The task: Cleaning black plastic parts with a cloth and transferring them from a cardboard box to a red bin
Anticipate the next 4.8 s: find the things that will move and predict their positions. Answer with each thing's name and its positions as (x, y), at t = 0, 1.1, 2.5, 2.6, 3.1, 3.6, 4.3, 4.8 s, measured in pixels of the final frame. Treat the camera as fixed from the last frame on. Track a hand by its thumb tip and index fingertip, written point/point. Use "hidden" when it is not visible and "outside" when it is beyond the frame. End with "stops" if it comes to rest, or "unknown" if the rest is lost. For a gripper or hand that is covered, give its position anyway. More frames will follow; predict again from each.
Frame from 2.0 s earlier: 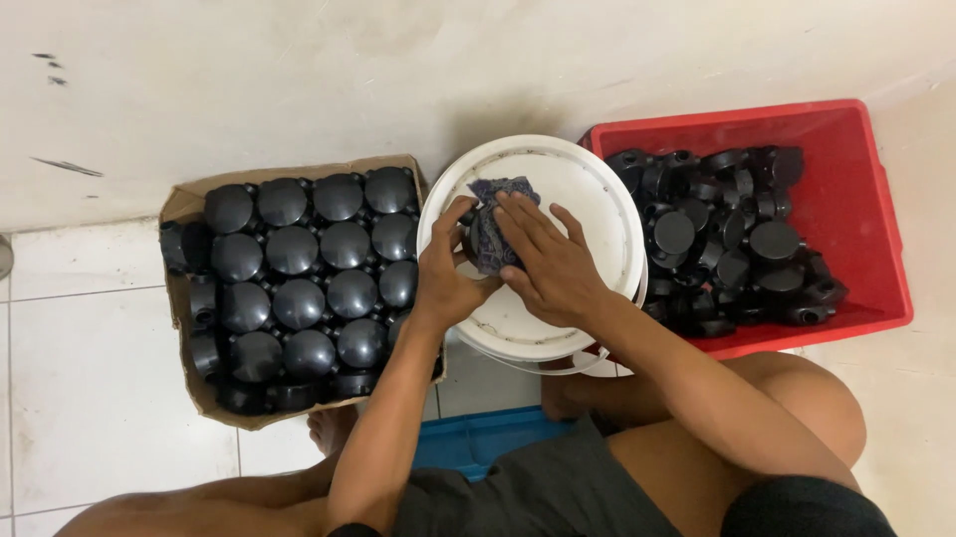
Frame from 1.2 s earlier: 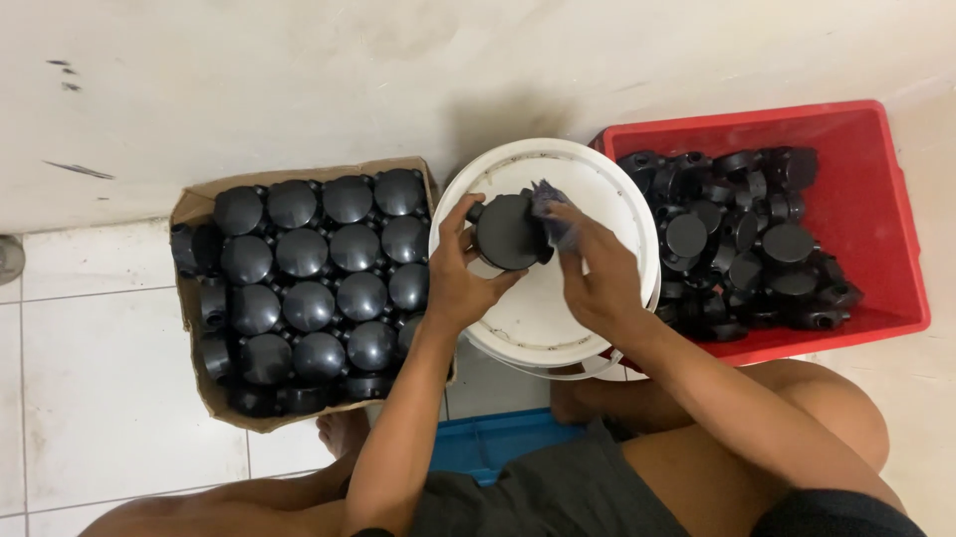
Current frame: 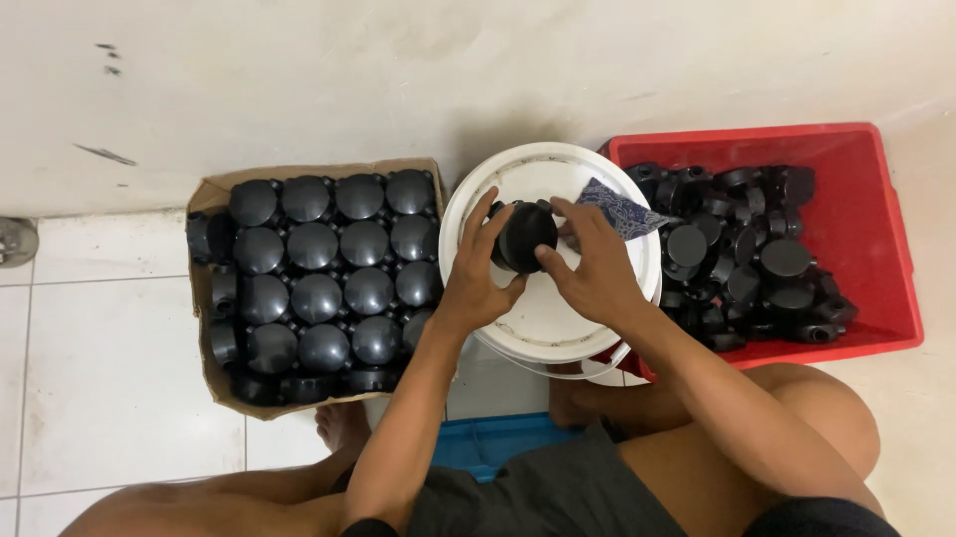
round black plastic part: (524, 236) (343, 302) (373, 346) stops
round black plastic part: hidden hidden hidden hidden hidden hidden (697, 238) (691, 279)
left hand: (525, 269)/(512, 206) (349, 339)/(323, 283) (355, 361)/(356, 322) (349, 358)/(351, 319) (382, 240)/(378, 221) (678, 233)/(671, 241) (693, 257)/(666, 230) (681, 280)/(659, 263)
right hand: (541, 252)/(553, 202) (372, 310)/(377, 300) (394, 350)/(394, 339) (392, 343)/(390, 339) (470, 252)/(457, 247) (803, 229)/(797, 225) (720, 259)/(721, 244) (701, 278)/(708, 271)

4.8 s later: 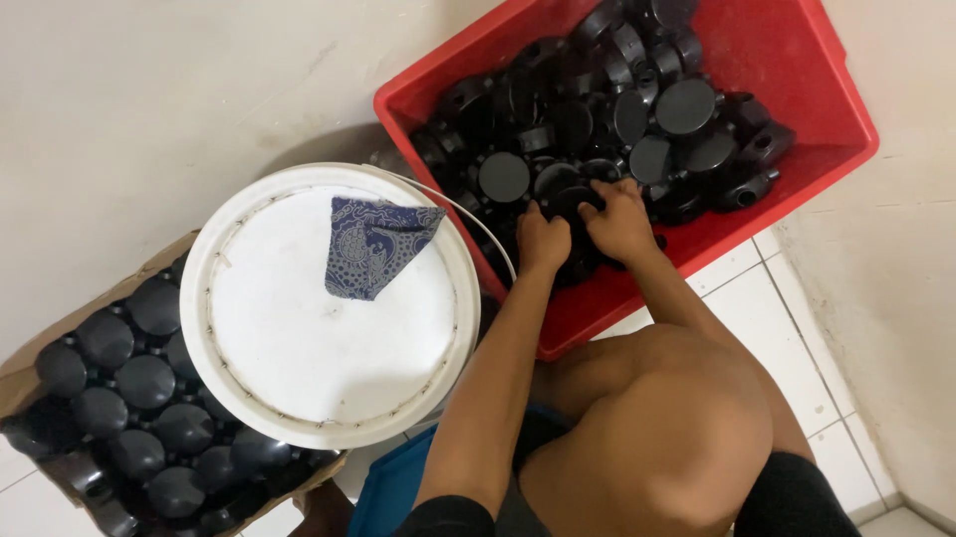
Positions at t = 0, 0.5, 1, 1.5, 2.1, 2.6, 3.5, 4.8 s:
blue patterned cloth: (375, 245) (375, 245) (375, 245) (375, 245) (363, 244) (273, 303) (262, 327) (350, 302)
round black plastic part: (574, 207) (581, 196) (397, 278) (230, 373) (271, 349) (269, 350) (269, 354) (292, 334)
left hand: (555, 220)/(534, 200) (555, 205)/(550, 198) (359, 294)/(355, 296) (270, 418)/(183, 388) (285, 392)/(200, 325) (308, 393)/(202, 324) (304, 382)/(200, 320) (320, 371)/(227, 317)
right hand: (582, 203)/(594, 183) (615, 184)/(622, 180) (425, 355)/(396, 194) (286, 430)/(225, 326) (395, 253)/(388, 219) (298, 320)/(290, 316) (281, 440)/(239, 369) (337, 318)/(367, 311)

